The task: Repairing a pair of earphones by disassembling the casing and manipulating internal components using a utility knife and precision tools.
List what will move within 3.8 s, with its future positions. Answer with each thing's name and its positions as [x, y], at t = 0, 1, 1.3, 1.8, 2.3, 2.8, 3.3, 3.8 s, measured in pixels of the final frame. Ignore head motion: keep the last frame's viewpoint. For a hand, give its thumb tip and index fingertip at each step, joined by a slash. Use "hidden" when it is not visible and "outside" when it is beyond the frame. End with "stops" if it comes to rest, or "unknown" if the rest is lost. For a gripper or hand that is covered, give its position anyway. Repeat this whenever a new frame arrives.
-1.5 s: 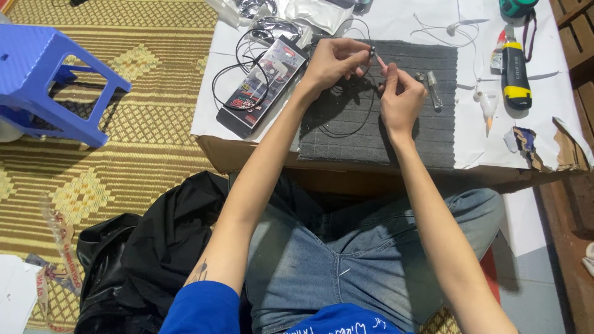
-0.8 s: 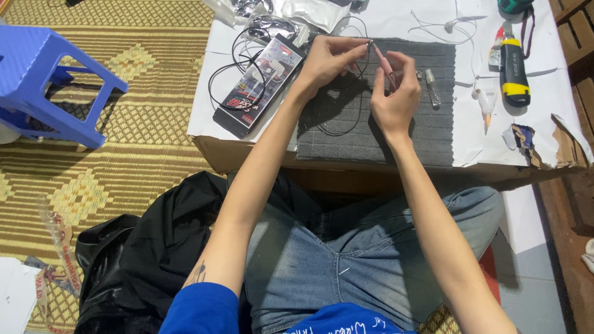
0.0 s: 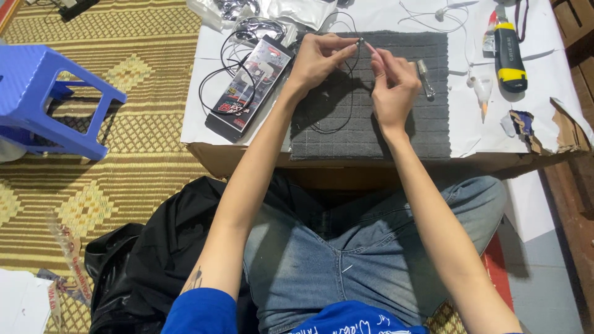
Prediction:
left hand: [357, 52]/[358, 41] [356, 54]/[354, 51] [351, 53]/[352, 51] [354, 52]/[355, 51] [353, 50]/[354, 46] [356, 59]/[359, 53] [351, 54]/[350, 52] [359, 72]/[368, 47]
right hand: [371, 59]/[373, 49] [372, 64]/[373, 55] [373, 63]/[374, 57] [369, 64]/[373, 61] [370, 60]/[370, 63] [366, 62]/[366, 65] [367, 61]/[367, 63] [370, 57]/[369, 59]

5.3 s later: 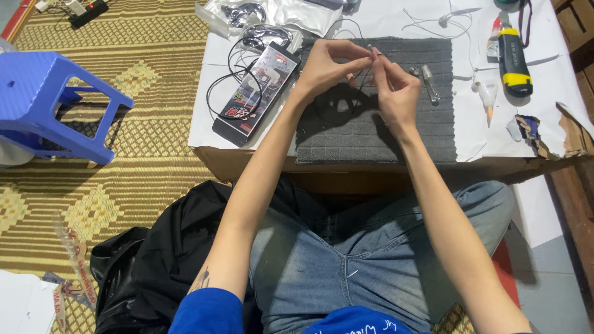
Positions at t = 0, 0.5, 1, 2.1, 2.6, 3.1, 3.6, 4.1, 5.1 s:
pink precision tool: [377, 58] [398, 46] [380, 54] [382, 52] [395, 51] [376, 50] [393, 28] [379, 45] [371, 51]
black wired earphones: [361, 80] [362, 75] [364, 72] [369, 74] [368, 73] [367, 71] [356, 69] [356, 65] [358, 78]
left hand: [370, 65]/[372, 57] [363, 59]/[356, 57] [367, 63]/[362, 67] [373, 53]/[357, 26] [359, 65]/[353, 74] [371, 61]/[368, 60] [370, 61]/[365, 62] [373, 56]/[369, 55] [369, 61]/[361, 28]
right hand: [373, 66]/[370, 53] [392, 53]/[391, 46] [376, 60]/[374, 52] [381, 60]/[376, 55] [391, 57]/[387, 51] [373, 60]/[372, 50] [393, 30]/[393, 24] [382, 47]/[378, 40] [373, 58]/[366, 53]

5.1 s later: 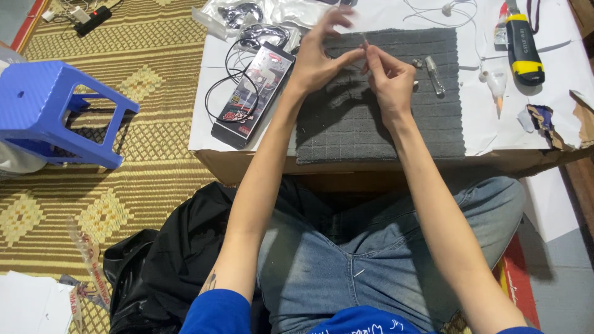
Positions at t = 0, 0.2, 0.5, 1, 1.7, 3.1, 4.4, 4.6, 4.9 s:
pink precision tool: [367, 46] [366, 48] [368, 47] [376, 41] [369, 47] [382, 40] [370, 46] [377, 44] [390, 40]
black wired earphones: [355, 74] [353, 74] [350, 74] [349, 72] [356, 72] [347, 82] [356, 85] [357, 85] [347, 90]
left hand: [365, 57]/[356, 23] [367, 57]/[365, 49] [359, 53]/[359, 48] [355, 50]/[355, 47] [366, 59]/[365, 55] [355, 36]/[341, 67] [367, 54]/[367, 50] [362, 54]/[362, 55] [339, 39]/[339, 49]
right hand: [368, 53]/[362, 48] [367, 54]/[359, 56] [366, 54]/[361, 53] [376, 50]/[372, 43] [368, 55]/[366, 45] [383, 49]/[378, 43] [372, 52]/[369, 46] [377, 51]/[373, 44] [390, 46]/[385, 41]

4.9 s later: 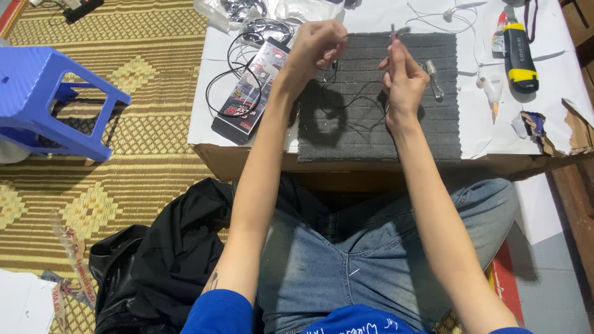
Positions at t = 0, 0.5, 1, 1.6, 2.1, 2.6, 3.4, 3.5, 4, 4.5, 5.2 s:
pink precision tool: [394, 40] [397, 44] [402, 56] [374, 47] [377, 49] [374, 48] stops
black wired earphones: [351, 88] [356, 94] [361, 97] [354, 96] [356, 96] [353, 96] stops
left hand: [345, 37]/[345, 47] [340, 24]/[332, 31] [378, 76]/[382, 72] [369, 46]/[368, 33] [364, 52]/[366, 36] [357, 44]/[362, 31] [356, 44]/[360, 36] [355, 44]/[359, 37] [355, 45]/[357, 39] [352, 40]/[352, 42] [351, 37]/[353, 45]
right hand: [394, 47]/[389, 41] [400, 46]/[389, 40] [408, 47]/[393, 38] [373, 55]/[370, 46] [382, 53]/[372, 54] [378, 53]/[371, 48] [369, 61]/[377, 48] [370, 59]/[375, 48] [377, 53]/[369, 54] [370, 57]/[373, 46] [374, 55]/[373, 45]

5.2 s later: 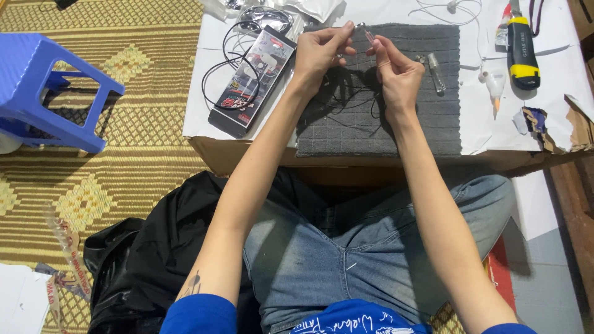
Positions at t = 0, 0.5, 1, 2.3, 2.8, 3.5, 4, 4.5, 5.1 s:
left hand: [352, 28]/[354, 36] [362, 42]/[361, 31] [357, 35]/[359, 35] [362, 52]/[368, 52] [360, 37]/[360, 21] [358, 36]/[358, 28] [357, 35]/[358, 30] [357, 32]/[359, 43] [366, 43]/[369, 43]
right hand: [377, 47]/[375, 36] [378, 48]/[373, 44] [378, 47]/[374, 42] [382, 47]/[375, 43] [380, 46]/[374, 41] [375, 49]/[374, 43] [375, 48]/[373, 41] [376, 47]/[373, 40] [390, 40]/[365, 57]

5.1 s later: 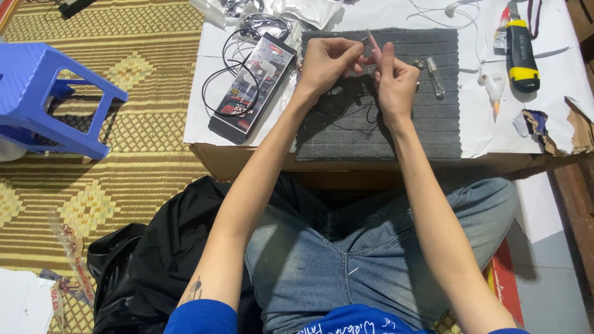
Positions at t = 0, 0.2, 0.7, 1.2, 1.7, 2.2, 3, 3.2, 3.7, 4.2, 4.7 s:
right hand: [387, 46]/[363, 63] [388, 48]/[364, 70] [389, 49]/[365, 71] [370, 53]/[358, 62] [375, 51]/[360, 55] stops

